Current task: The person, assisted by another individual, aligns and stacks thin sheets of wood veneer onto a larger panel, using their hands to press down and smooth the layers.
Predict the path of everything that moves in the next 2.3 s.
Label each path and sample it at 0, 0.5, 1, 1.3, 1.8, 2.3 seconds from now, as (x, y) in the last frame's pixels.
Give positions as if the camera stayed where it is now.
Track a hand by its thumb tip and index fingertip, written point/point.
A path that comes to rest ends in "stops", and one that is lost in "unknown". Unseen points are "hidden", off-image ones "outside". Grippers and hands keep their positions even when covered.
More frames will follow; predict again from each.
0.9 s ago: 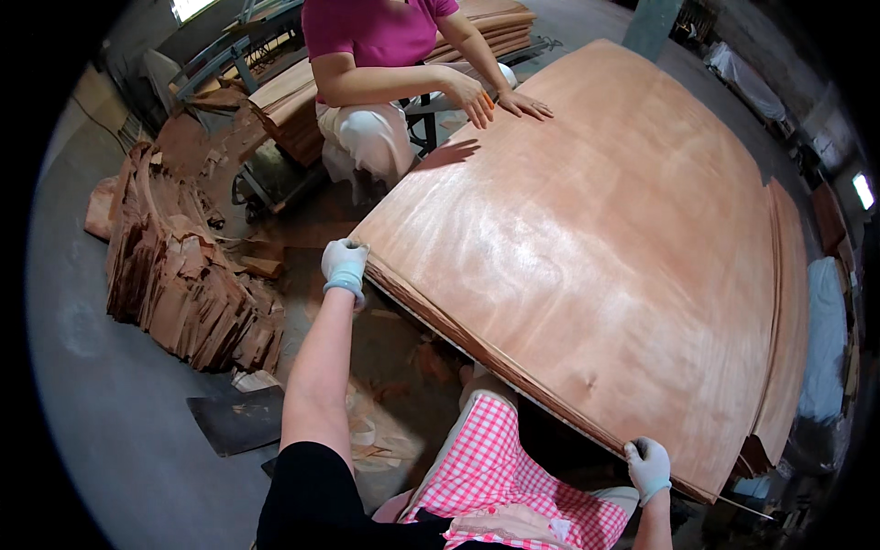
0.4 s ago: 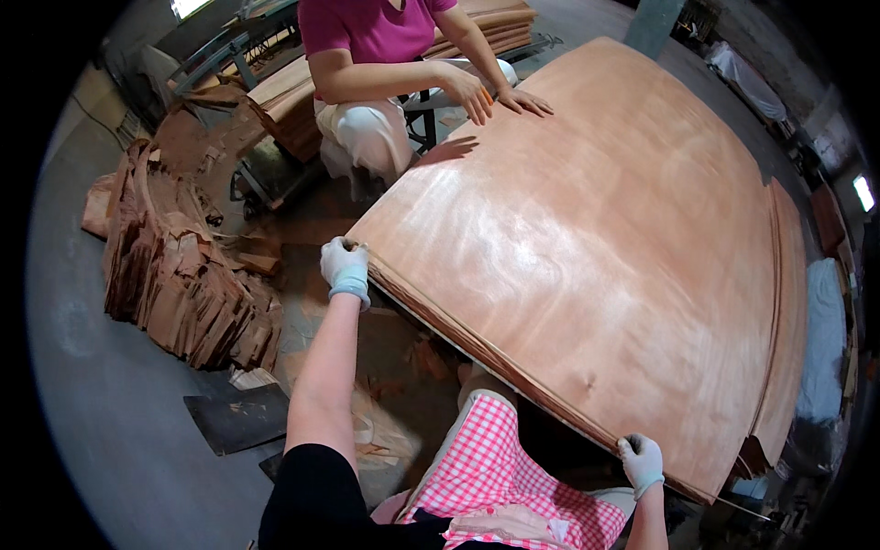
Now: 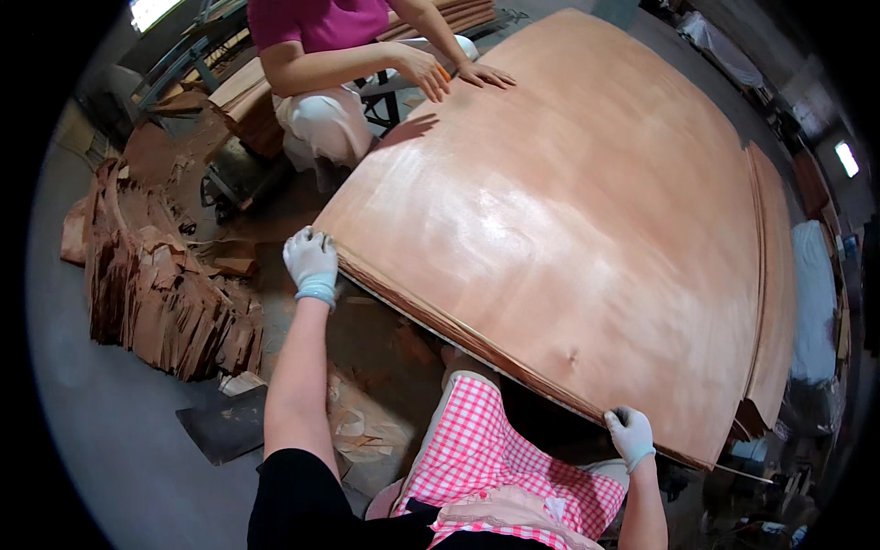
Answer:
large wood veneer sheet: (564, 224) (593, 241) (615, 217) (614, 196) (609, 197) (605, 193)
left hand: (330, 239)/(322, 238) (351, 251)/(318, 231) (351, 251)/(326, 244) (360, 250)/(327, 234) (361, 249)/(326, 232) (395, 243)/(350, 218)

